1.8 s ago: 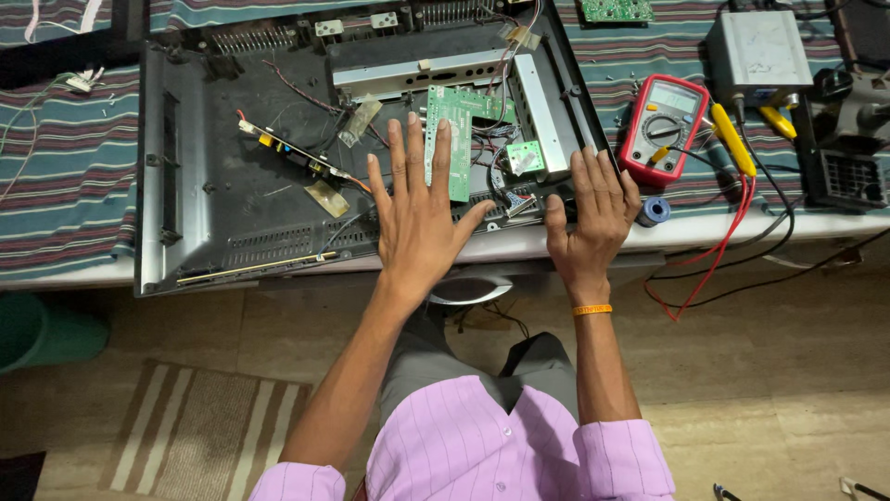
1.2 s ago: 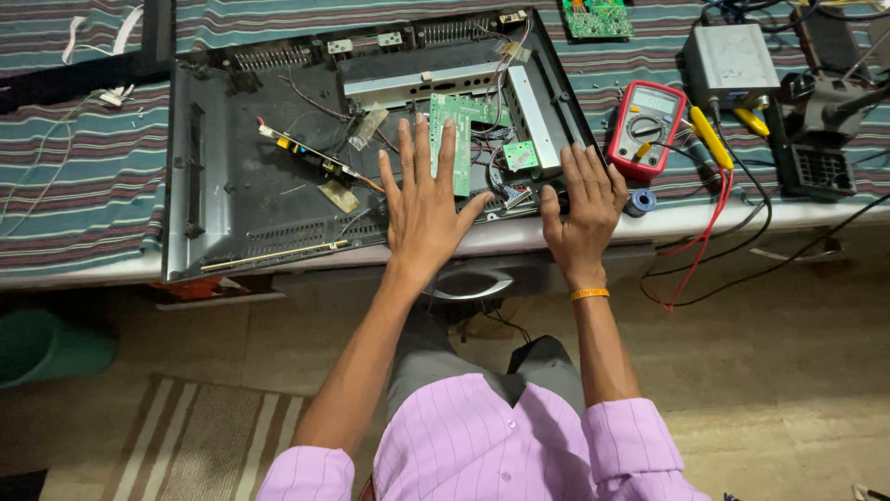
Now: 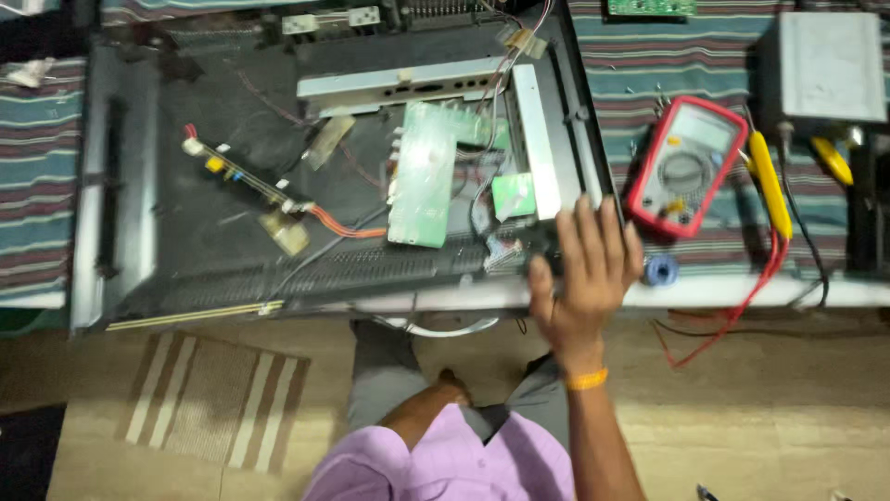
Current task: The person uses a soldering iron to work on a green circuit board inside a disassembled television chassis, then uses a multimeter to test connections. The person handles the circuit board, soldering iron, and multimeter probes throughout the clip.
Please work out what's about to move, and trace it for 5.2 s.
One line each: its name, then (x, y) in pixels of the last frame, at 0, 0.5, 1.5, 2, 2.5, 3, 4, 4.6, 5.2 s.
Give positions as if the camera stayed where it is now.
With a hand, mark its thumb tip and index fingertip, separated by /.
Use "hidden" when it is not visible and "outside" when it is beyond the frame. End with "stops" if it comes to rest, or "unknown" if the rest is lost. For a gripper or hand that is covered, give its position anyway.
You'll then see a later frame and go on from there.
blue solder wire spool: (661, 269) (661, 269) (661, 269) (661, 269) (661, 269) (643, 231) (606, 152) (576, 142) (573, 168)
left hand: (505, 409)/(495, 411) (535, 426)/(527, 430) (533, 378)/(530, 374) (545, 251)/(543, 234) (594, 173)/(592, 168) (574, 186)/(580, 187) (564, 211)/(578, 190) (544, 181)/(551, 166) (544, 197)/(554, 177)
right hand: (539, 255)/(565, 212) (516, 370)/(532, 332) (503, 319)/(521, 276) (751, 180)/(765, 179) (751, 155)/(760, 172) (583, 211)/(594, 200) (642, 145)/(601, 126) (562, 177)/(569, 122) (557, 201)/(563, 154)

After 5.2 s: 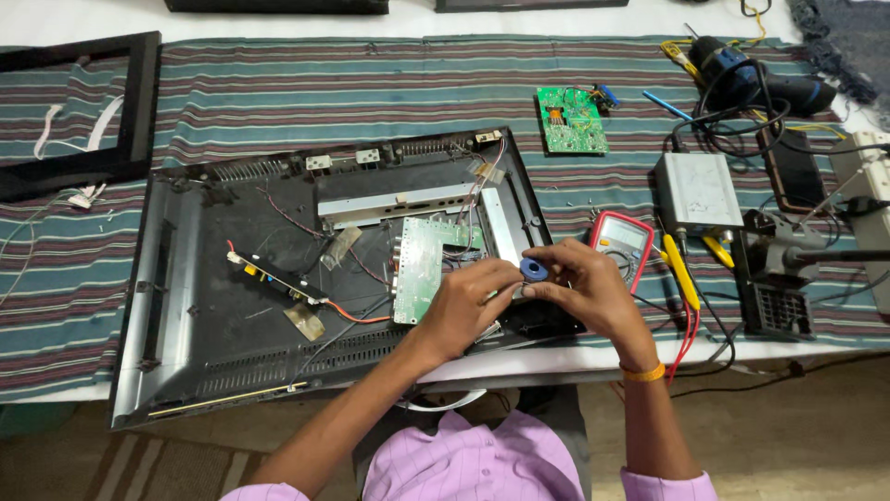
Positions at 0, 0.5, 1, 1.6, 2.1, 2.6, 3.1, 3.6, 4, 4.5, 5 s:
grey soldering iron: (854, 256) (854, 256) (854, 256) (854, 256) (854, 256) (858, 259) outside (826, 388) (830, 354) (833, 374) (566, 397)
left hand: (514, 291)/(520, 276) (519, 287)/(529, 276) (514, 282)/(523, 275) (509, 281)/(516, 271) (492, 309)/(493, 301) (478, 302)/(476, 299) (480, 304)/(479, 300) (476, 305)/(475, 302) (476, 305)/(475, 302) (478, 300)/(476, 295) (492, 314)/(488, 312)
right hand: (526, 292)/(526, 256) (532, 279)/(544, 249) (529, 288)/(537, 254) (547, 279)/(525, 255) (527, 300)/(515, 279) (889, 261)/outside outside (818, 351)/(818, 353) (808, 312)/(809, 315) (837, 391)/(829, 365) (545, 374)/(566, 358)

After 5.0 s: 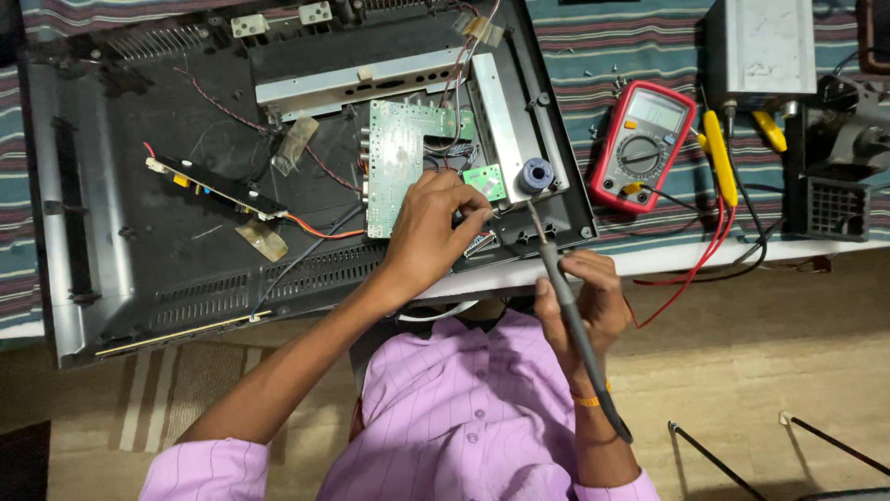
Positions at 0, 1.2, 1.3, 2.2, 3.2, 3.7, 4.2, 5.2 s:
grey soldering iron: (567, 306) (559, 303) (559, 303) (559, 304) (560, 305) (558, 305) (557, 303) (693, 304)
right hand: (545, 280)/(570, 263) (535, 273)/(548, 265) (534, 274)/(546, 264) (534, 275)/(548, 267) (536, 276)/(549, 268) (532, 276)/(545, 270) (530, 275)/(545, 269) (685, 282)/(687, 264)

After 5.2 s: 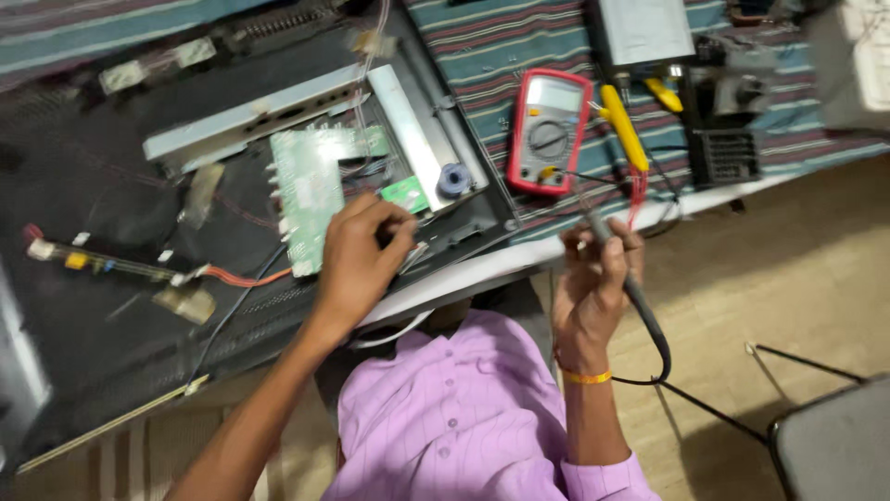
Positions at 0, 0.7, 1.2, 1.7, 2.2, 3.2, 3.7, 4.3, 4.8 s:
grey soldering iron: (622, 271) (759, 194) (774, 169) (777, 176) (730, 246) (503, 299) stops
right hand: (615, 250)/(614, 232) (740, 150)/(749, 153) (752, 128)/(756, 134) (768, 135)/(767, 137) (745, 221)/(730, 224) (470, 276)/(482, 267) stops

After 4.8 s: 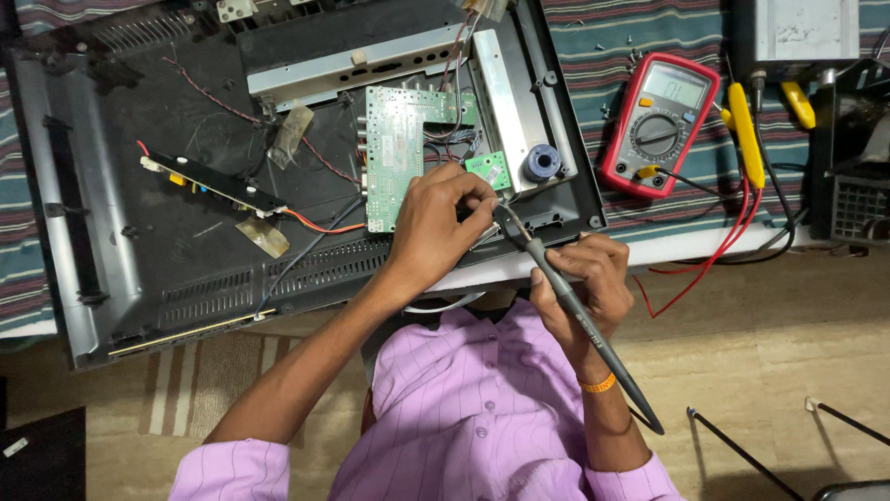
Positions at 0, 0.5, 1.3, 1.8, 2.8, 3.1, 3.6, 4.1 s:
grey soldering iron: (567, 296) (577, 299) (584, 288) (565, 275) (586, 288) (584, 293) (579, 296) (577, 296)
left hand: (492, 207)/(487, 205) (491, 201)/(486, 199) (482, 185)/(483, 175) (492, 203)/(496, 192) (492, 207)/(483, 203) (493, 206)/(488, 200) stops
right hand: (536, 267)/(550, 259) (548, 267)/(563, 256) (540, 251)/(569, 246) (519, 239)/(550, 229) (564, 254)/(588, 236) (554, 260)/(569, 249) (546, 264)/(561, 253) (543, 265)/(556, 254)

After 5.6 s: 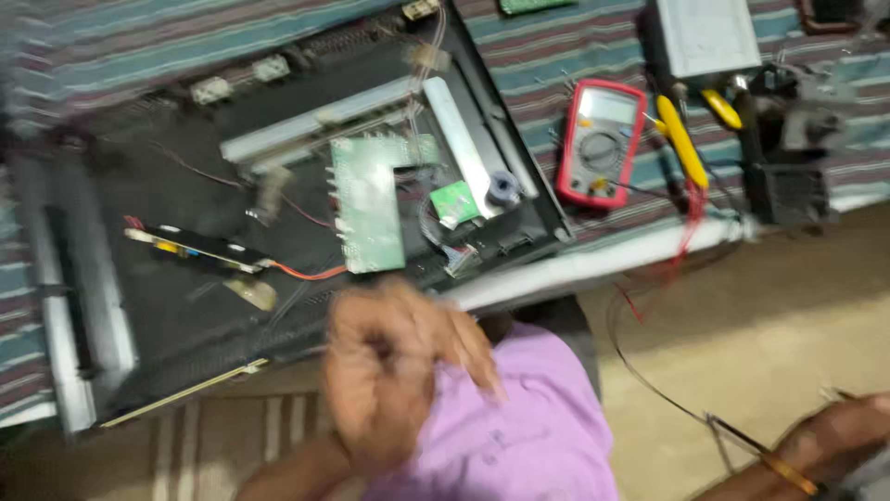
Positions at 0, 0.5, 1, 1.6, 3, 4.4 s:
grey soldering iron: hidden (584, 263) (589, 261) (538, 280) (506, 276) (489, 266)
right hand: (886, 368)/outside (554, 226)/(570, 206) (564, 226)/(577, 210) (503, 253)/(506, 223) (463, 246)/(468, 218) (439, 241)/(445, 224)

